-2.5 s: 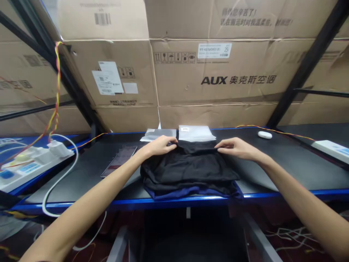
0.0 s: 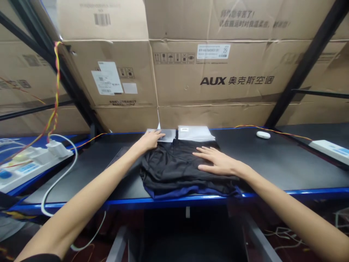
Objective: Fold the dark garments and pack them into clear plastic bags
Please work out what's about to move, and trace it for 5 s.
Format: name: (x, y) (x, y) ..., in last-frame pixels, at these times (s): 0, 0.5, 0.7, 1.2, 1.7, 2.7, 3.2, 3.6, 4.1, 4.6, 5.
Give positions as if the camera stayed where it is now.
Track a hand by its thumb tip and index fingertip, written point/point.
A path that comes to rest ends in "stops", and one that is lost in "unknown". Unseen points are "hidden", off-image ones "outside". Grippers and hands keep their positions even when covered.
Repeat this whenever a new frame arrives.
clear plastic bag: (162, 135) (170, 125) (170, 137) (187, 147) (186, 148) (185, 145) (183, 145) (183, 145) (186, 143) (188, 144) (186, 146)
black underwear: (164, 135) (170, 125) (174, 130) (188, 145) (187, 146) (186, 143) (184, 145) (185, 144) (188, 146) (189, 156) (190, 167)
left hand: (156, 141)/(165, 135) (162, 129)/(167, 123) (179, 144)/(187, 139) (160, 158)/(179, 149) (167, 157)/(169, 157) (166, 155)/(169, 157) unknown

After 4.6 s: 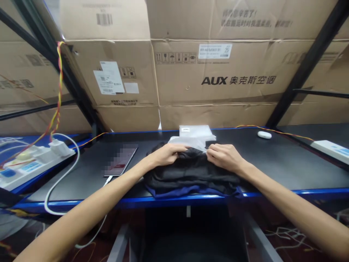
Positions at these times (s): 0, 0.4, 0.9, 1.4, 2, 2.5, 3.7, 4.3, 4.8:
clear plastic bag: (190, 143) (187, 145) (188, 136) (195, 132) stops
black underwear: (190, 155) (192, 166) (192, 167) (194, 162) (202, 158) (204, 156) (204, 148) (195, 153) (195, 153)
left hand: (176, 154)/(194, 153) (170, 171)/(191, 172) (169, 171)/(190, 171) (172, 164)/(192, 157) (189, 165)/(201, 148) (189, 158)/(196, 156) (203, 142)/(203, 136) (184, 153)/(184, 150) (186, 148)/(185, 148)
right hand: (208, 152)/(212, 156) (207, 152)/(206, 152) (207, 142)/(198, 142) (212, 136)/(206, 133) (218, 151)/(211, 147) (219, 158)/(209, 153) (214, 158)/(210, 149) (216, 160)/(210, 152) (216, 160)/(210, 152)

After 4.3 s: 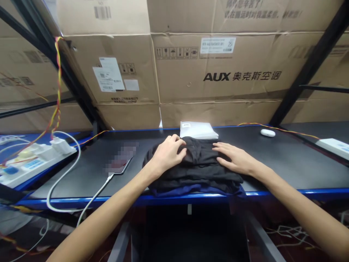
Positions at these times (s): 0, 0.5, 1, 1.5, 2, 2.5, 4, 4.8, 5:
black underwear: (196, 151) (197, 151) (188, 150) (191, 152) (195, 159) stops
left hand: (185, 151)/(185, 148) (187, 146)/(186, 147) (154, 148)/(155, 144) (169, 149)/(170, 147) (159, 167)/(167, 170) (172, 152)/(177, 151) (184, 157)/(188, 145) unknown
right hand: (218, 159)/(211, 150) (218, 159)/(212, 150) (219, 159)/(212, 151) (218, 156)/(213, 154) (235, 170)/(231, 170) (225, 153)/(220, 151) (202, 145)/(198, 142) unknown

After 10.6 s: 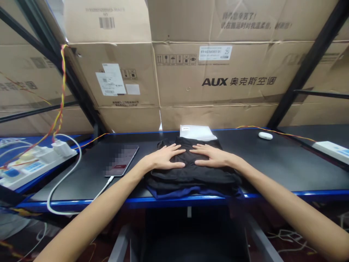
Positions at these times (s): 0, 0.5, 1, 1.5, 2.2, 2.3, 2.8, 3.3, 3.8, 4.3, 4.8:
black underwear: (193, 163) (193, 163) (193, 162) (193, 162) (193, 164) (194, 163) (194, 162) (194, 155) (185, 154) (188, 154) (200, 155)

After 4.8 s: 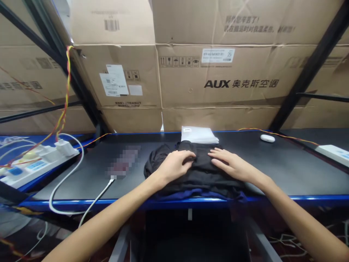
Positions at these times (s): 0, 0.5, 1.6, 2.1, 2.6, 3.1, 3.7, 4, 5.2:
clear plastic bag: (199, 135) (199, 135) (199, 135) (199, 135) (199, 135) (199, 135) (194, 143) (192, 143) (187, 141)
black underwear: (202, 157) (204, 158) (213, 163) (213, 161) (214, 161) (214, 161) (213, 163) (212, 162) (191, 156)
left hand: (193, 162)/(196, 157) (188, 151)/(185, 152) (230, 180)/(227, 163) (187, 165)/(187, 153) (186, 155)/(186, 149) (190, 151)/(190, 142) (177, 155)/(187, 154) (181, 155)/(185, 153) (180, 151)/(183, 148)
right hand: (212, 162)/(206, 155) (216, 163)/(209, 155) (238, 168)/(231, 161) (218, 163)/(210, 151) (213, 173)/(203, 156) (214, 174)/(203, 156) (216, 171)/(203, 156) (214, 169)/(203, 158) (195, 164)/(184, 155)

